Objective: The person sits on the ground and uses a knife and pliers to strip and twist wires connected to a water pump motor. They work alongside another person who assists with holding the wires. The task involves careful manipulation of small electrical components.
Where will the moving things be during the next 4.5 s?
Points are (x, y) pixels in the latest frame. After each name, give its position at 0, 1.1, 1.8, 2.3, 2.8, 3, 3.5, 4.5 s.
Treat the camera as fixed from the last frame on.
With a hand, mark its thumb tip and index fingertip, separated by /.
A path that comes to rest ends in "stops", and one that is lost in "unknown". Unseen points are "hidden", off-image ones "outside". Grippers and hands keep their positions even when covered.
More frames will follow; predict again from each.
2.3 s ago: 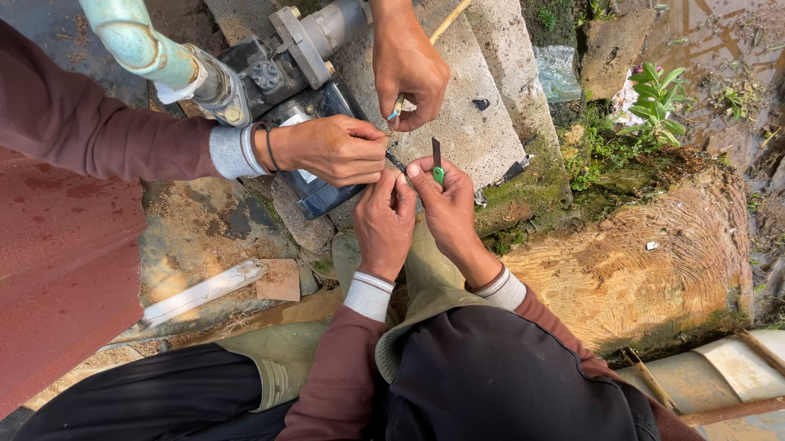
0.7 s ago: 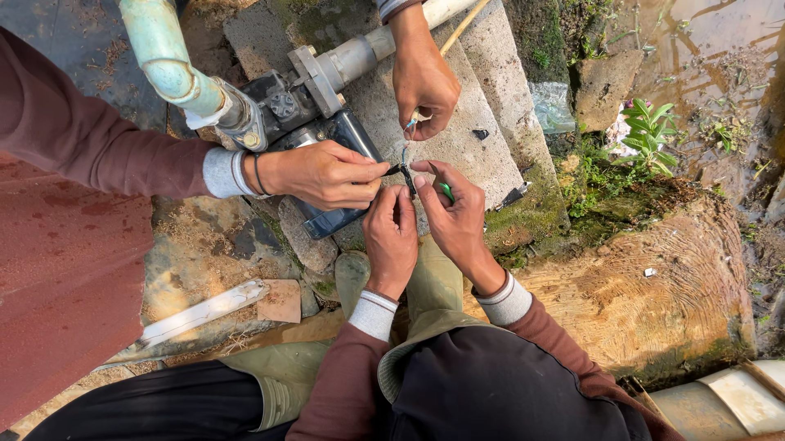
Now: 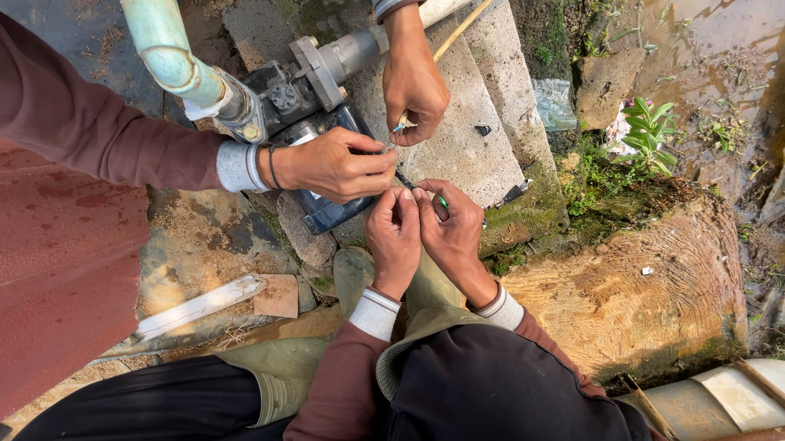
green-handled utility knife: (443, 202) (435, 220) (450, 203) (445, 199) (444, 201) (449, 197) (446, 199) (448, 207)
left hand: (409, 192)/(412, 204) (399, 184)/(392, 163) (409, 188)/(408, 187) (415, 192)/(407, 199) (411, 200)/(401, 206) (406, 197)/(398, 203) (412, 189)/(407, 190) (403, 194)/(406, 209)

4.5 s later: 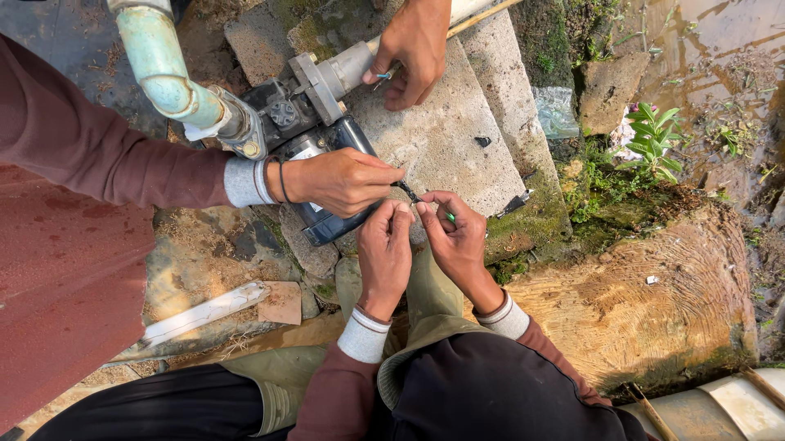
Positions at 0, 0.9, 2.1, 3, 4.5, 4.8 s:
green-handled utility knife: (450, 217) (449, 221) (464, 205) (437, 237) (388, 184) (399, 176)
black pump motor cable with wire ends: (407, 191) (409, 185) (413, 193) (399, 206) (396, 171) (404, 164)
left hand: (406, 204)/(408, 219) (415, 197)/(421, 194) (410, 198)/(418, 200) (400, 214)/(403, 215) (421, 180)/(424, 171) (424, 168)/(435, 159)
right hand: (422, 206)/(426, 197) (424, 209)/(424, 189) (441, 197)/(439, 202) (430, 237)/(429, 233) (386, 186)/(383, 180) (397, 183)/(390, 173)

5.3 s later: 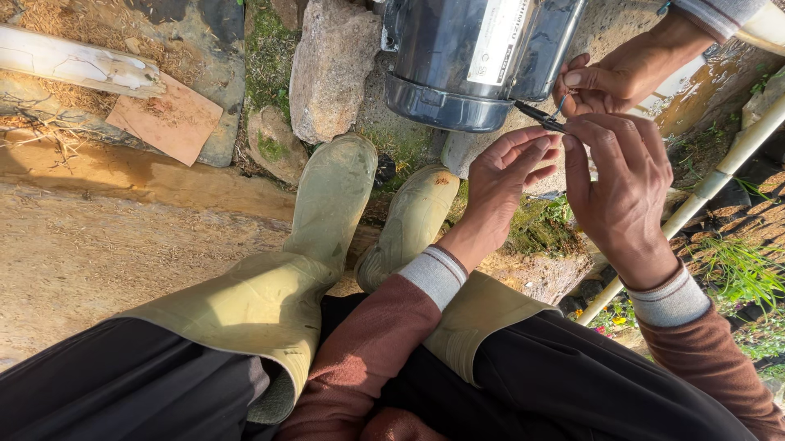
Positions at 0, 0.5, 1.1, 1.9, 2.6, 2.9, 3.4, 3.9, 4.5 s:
green-handled utility knife: (571, 149) (565, 145) (557, 143) (545, 140) (576, 143) (589, 144) (579, 126) (579, 157) (608, 178)
black pump motor cable with wire ends: (546, 120) (535, 127) (529, 125) (523, 123) (528, 122) (533, 131) (539, 118) (524, 136) (525, 133)
left hand: (544, 144)/(548, 135) (533, 145)/(530, 143) (531, 150)/(527, 148) (520, 141)/(518, 143) (526, 149)/(525, 142) (530, 153)/(530, 147) (554, 133)/(549, 145) (532, 157)/(523, 159) (523, 171)/(540, 151)
right hand: (573, 139)/(578, 132) (554, 143)/(557, 133) (554, 153)/(539, 132) (547, 156)/(532, 134) (546, 149)/(546, 138) (572, 129)/(580, 128) (582, 138)/(581, 142) (574, 171)/(569, 170) (604, 190)/(593, 189)

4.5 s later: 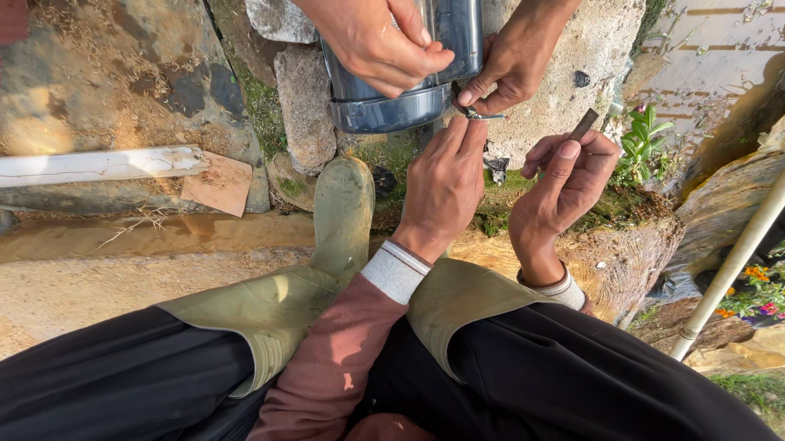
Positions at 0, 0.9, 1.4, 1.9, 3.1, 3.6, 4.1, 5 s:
green-handled utility knife: (580, 130) (548, 138) (544, 126) (540, 156) (529, 165) (533, 167) (527, 176) (529, 169)
black pump motor cable with wire ends: (472, 113) (487, 98) (500, 105) (490, 125) (484, 119) stops
left hand: (477, 152)/(480, 127) (494, 165)/(496, 133) (491, 137)/(472, 170) (488, 145)/(484, 140) (474, 144)/(477, 130) (491, 146)/(489, 128) (484, 145)/(483, 124) (502, 137)/(495, 119)
right hand: (577, 145)/(570, 147) (503, 127)/(521, 113) (527, 113)/(513, 131) (495, 142)/(501, 136) (483, 146)/(494, 139) (499, 146)/(500, 135) (494, 147)/(504, 134) (504, 144)/(500, 145)

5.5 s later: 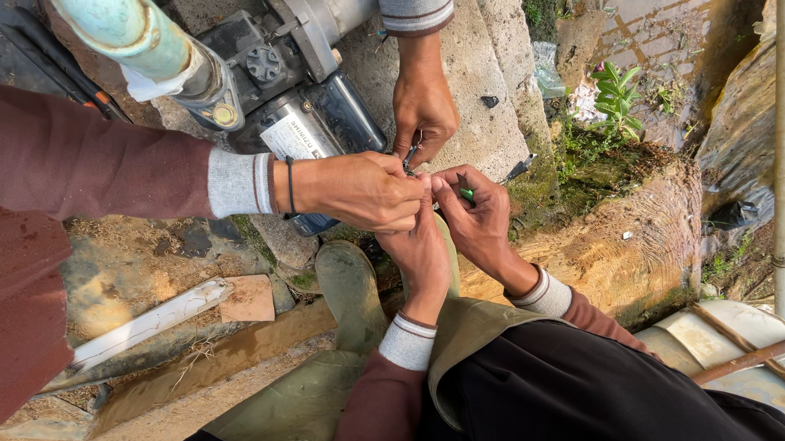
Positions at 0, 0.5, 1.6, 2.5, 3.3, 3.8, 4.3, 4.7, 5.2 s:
green-handled utility knife: (467, 194) (467, 182) (472, 184) (471, 193) (470, 201) (465, 205) (463, 184) (435, 203) (433, 202)
left hand: (429, 186)/(422, 174) (425, 193)/(409, 172) (424, 188)/(418, 176) (420, 127)/(429, 137) (416, 173)/(416, 181) (412, 178)/(415, 186) (413, 185)/(419, 191) (421, 181)/(427, 184) (421, 182)/(428, 183)
right hand: (435, 181)/(434, 181) (439, 173)/(434, 184) (440, 174)/(438, 180) (439, 180)/(437, 181) (437, 188)/(438, 186) (434, 197)/(433, 191) (459, 189)/(454, 161) (445, 203)/(431, 182) (447, 201)/(427, 182)

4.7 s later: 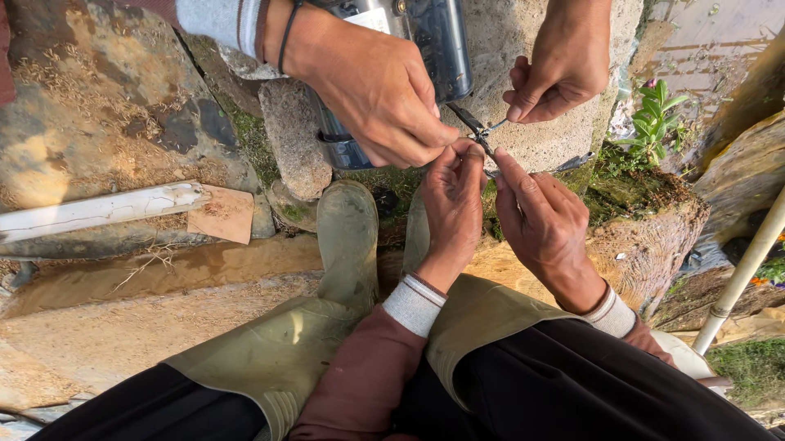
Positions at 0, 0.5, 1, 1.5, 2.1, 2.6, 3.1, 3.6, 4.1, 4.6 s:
green-handled utility knife: (494, 176) (493, 175) (503, 171) (515, 166) (537, 169) (508, 145) hidden hidden hidden hidden
black pump motor cable with wire ends: (478, 132) (477, 131) (482, 133) (484, 130) (489, 115) (488, 122) (476, 125) (477, 126) (480, 128) (471, 126)
left hand: (478, 148)/(482, 153) (478, 149)/(485, 152) (481, 149)/(487, 153) (481, 147)/(486, 152) (495, 129)/(488, 146) (488, 133)/(489, 148) (478, 138)/(481, 152) (479, 138)/(479, 157) (480, 141)/(481, 151) (473, 141)/(477, 153)
right hand: (502, 180)/(502, 151) (504, 178)/(498, 150) (503, 179)/(496, 145) (531, 186)/(523, 159) (539, 163)/(533, 135) (516, 162)/(510, 131) (506, 162)/(491, 135) (497, 164)/(485, 131) (514, 182)/(501, 151) (500, 180)/(489, 141)

